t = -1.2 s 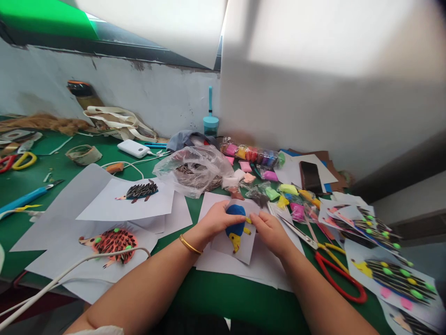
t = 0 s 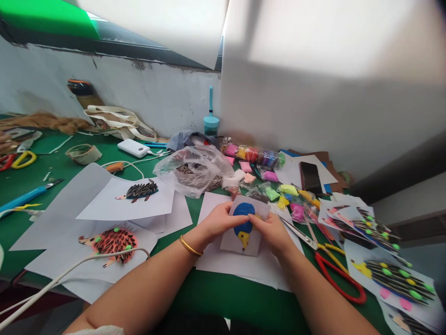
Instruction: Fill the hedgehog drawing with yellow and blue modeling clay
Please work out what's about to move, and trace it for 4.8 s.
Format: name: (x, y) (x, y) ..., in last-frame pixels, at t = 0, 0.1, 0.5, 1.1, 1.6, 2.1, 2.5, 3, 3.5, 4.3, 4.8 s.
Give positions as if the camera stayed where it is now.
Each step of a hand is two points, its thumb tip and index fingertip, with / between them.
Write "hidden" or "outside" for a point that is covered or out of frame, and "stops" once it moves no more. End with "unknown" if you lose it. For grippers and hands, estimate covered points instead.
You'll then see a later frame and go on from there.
left hand: (252, 217)/(250, 214) (250, 215)/(248, 213) (251, 214)/(247, 211) (248, 210)/(244, 213) (247, 208)/(242, 213) (249, 214)/(243, 211) (248, 213)/(245, 210) (250, 218)/(247, 213) (248, 213)/(247, 211) stops

